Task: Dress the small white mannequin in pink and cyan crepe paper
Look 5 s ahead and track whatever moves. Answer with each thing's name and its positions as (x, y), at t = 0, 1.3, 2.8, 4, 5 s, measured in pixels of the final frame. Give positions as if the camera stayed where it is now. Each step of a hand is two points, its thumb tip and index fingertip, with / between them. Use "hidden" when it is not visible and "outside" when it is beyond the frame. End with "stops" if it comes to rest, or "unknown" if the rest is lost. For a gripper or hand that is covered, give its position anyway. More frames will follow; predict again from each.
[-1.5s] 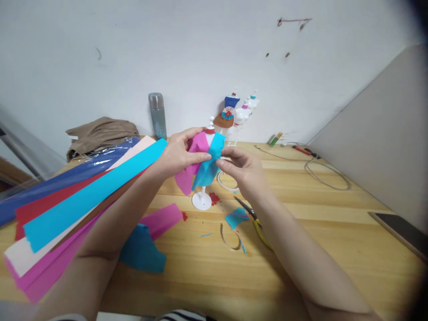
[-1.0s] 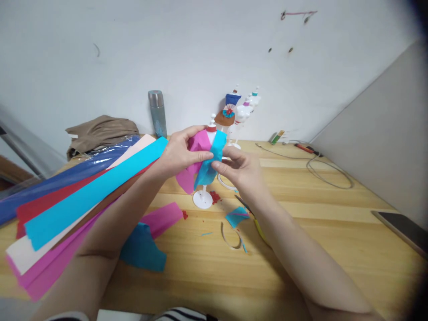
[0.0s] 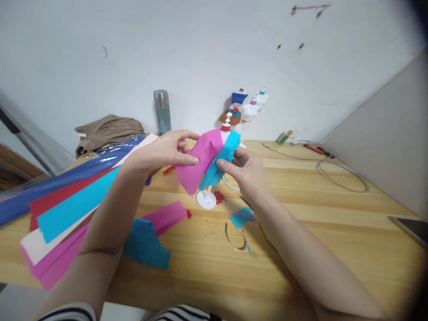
pink crepe paper piece: (199, 160) (200, 157) (209, 158) stops
left hand: (199, 163)/(204, 143) (209, 146)/(201, 146) (211, 149)/(206, 147) (212, 144)/(215, 142) (214, 134)/(206, 140)

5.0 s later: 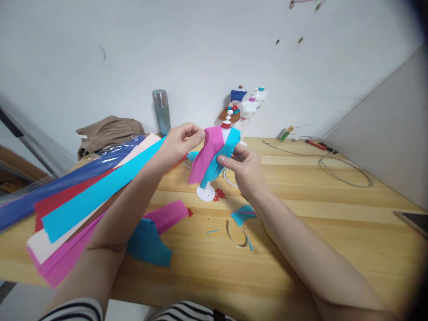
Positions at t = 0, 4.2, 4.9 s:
small white mannequin: (219, 155) (231, 175) (225, 171)
pink crepe paper piece: (207, 153) (226, 175) (220, 169)
cyan crepe paper piece: (221, 158) (237, 217) (228, 202)
left hand: (212, 133)/(205, 139) (214, 159)/(206, 165) (206, 155)/(207, 161)
right hand: (215, 157)/(218, 152) (232, 166)/(229, 159) unknown

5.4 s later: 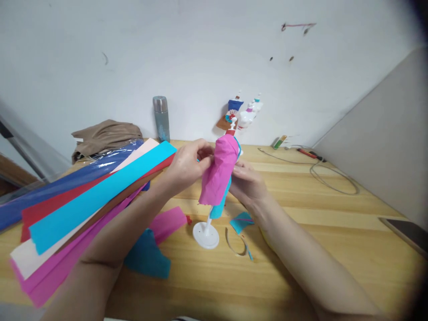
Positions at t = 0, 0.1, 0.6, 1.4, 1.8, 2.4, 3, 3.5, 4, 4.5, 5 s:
small white mannequin: (221, 177) (221, 173) (219, 173) (217, 168) (216, 168) (216, 167) (216, 167) (217, 167) (240, 159) (237, 159) (226, 164)
pink crepe paper piece: (219, 170) (218, 169) (216, 168) (214, 161) (213, 162) (211, 163) (212, 162) (212, 162) (240, 148) (240, 145) (223, 155)
cyan crepe paper piece: (222, 198) (220, 192) (219, 187) (221, 173) (220, 173) (219, 172) (220, 172) (221, 171) (243, 172) (238, 172) (229, 172)
left hand: (210, 158)/(213, 158) (209, 157)/(208, 159) (210, 156)/(215, 159) (211, 160)/(219, 163) (209, 155)/(215, 159) (211, 146)/(206, 160) (211, 166)/(200, 169) (203, 174)/(193, 177) (216, 176)/(222, 151) (205, 162)/(214, 165) (217, 147)/(206, 165)
right hand: (228, 169)/(222, 169) (227, 169)/(222, 168) (225, 170)/(218, 168) (221, 168)/(216, 164) (219, 168)/(216, 163) (217, 168)/(214, 162) (218, 168)/(213, 162) (218, 167)/(215, 164) (251, 146)/(244, 144) (251, 146)/(247, 145) (232, 156)/(229, 157)

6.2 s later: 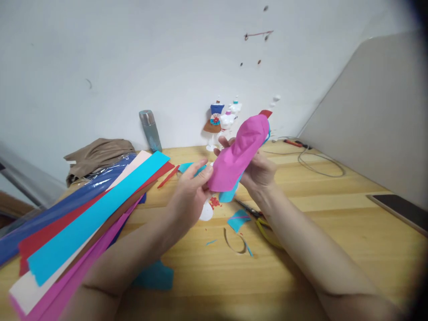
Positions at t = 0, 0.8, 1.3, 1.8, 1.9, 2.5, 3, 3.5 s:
small white mannequin: (239, 159) (236, 162) (221, 161) (211, 167) (211, 167) (212, 164) (211, 167) (206, 172)
pink crepe paper piece: (239, 153) (232, 156) (215, 155) (201, 161) (201, 160) (207, 159) (204, 162) (197, 171)
cyan crepe paper piece: (232, 188) (233, 186) (223, 169) (215, 170) (214, 169) (216, 168) (214, 170) (210, 175)
left hand: (213, 164)/(212, 156) (221, 167)/(217, 152) (192, 147)/(200, 156) (212, 162)/(207, 160) (210, 161)/(203, 159) (207, 163)/(201, 165) (199, 153)/(196, 159) (198, 150)/(191, 155)
right hand: (247, 154)/(240, 142) (240, 158)/(234, 150) (223, 158)/(222, 158) (209, 166)/(209, 163) (210, 166)/(210, 163) (212, 162)/(213, 162) (209, 166)/(209, 163) (206, 171)/(205, 165)

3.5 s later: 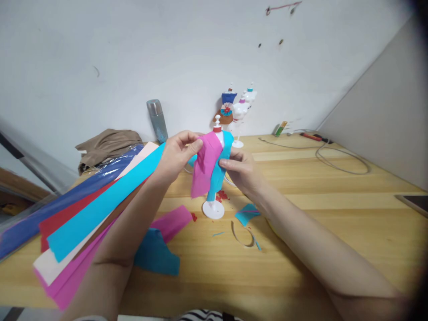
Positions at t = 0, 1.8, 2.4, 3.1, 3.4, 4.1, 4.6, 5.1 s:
small white mannequin: (216, 163) (211, 169) (212, 161) (205, 161) (196, 160) (201, 161) (207, 162) (207, 163)
pink crepe paper piece: (206, 162) (202, 163) (205, 154) (196, 151) (184, 146) (187, 148) (196, 151) (195, 150)
cyan crepe paper piece: (220, 167) (215, 172) (216, 164) (208, 164) (201, 161) (206, 162) (210, 164) (210, 165)
left hand: (209, 139)/(200, 146) (209, 153)/(207, 142) (207, 148)/(202, 160) (213, 161)/(208, 150) (197, 159)/(195, 150) (203, 164)/(201, 151) (209, 165)/(207, 154) (208, 165)/(208, 155)
right hand: (216, 162)/(214, 156) (209, 170)/(212, 167) (209, 164)/(211, 159) (210, 160)/(206, 160) (214, 156)/(211, 154) (214, 162)/(215, 160) (213, 156)/(216, 162) (212, 157)/(219, 158)

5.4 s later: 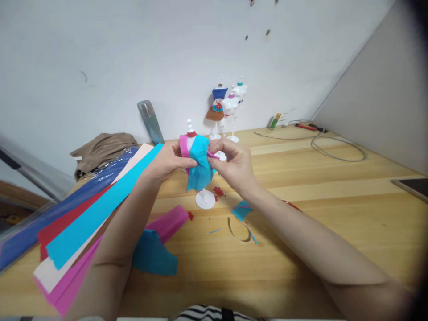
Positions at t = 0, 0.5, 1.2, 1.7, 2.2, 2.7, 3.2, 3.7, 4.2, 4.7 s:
small white mannequin: (198, 162) (198, 159) (201, 158) (202, 160) (206, 157) (207, 157) (204, 157) (206, 157) (207, 157) (210, 156)
pink crepe paper piece: (185, 150) (186, 147) (193, 151) (195, 151) (199, 147) (201, 144) (198, 147) (199, 144) (202, 142) (204, 146)
cyan crepe paper piece: (201, 164) (203, 161) (206, 162) (207, 164) (209, 160) (208, 159) (208, 159) (208, 159) (211, 157) (212, 158)
left hand: (199, 165)/(198, 154) (204, 159)/(200, 149) (210, 155)/(206, 150) (216, 158)/(207, 152) (198, 155)/(187, 162) (203, 168)/(194, 172) (203, 158)/(194, 170) (204, 164)/(195, 170) (204, 162)/(195, 168) (197, 160)/(192, 165)
right hand: (204, 157)/(212, 160) (207, 157)/(209, 162) (201, 161)/(211, 156) (197, 165)/(209, 155) (202, 160)/(211, 149) (201, 160)/(213, 150) (200, 160)/(212, 150) (200, 160)/(211, 151) (201, 158)/(209, 152) (206, 156)/(212, 153)

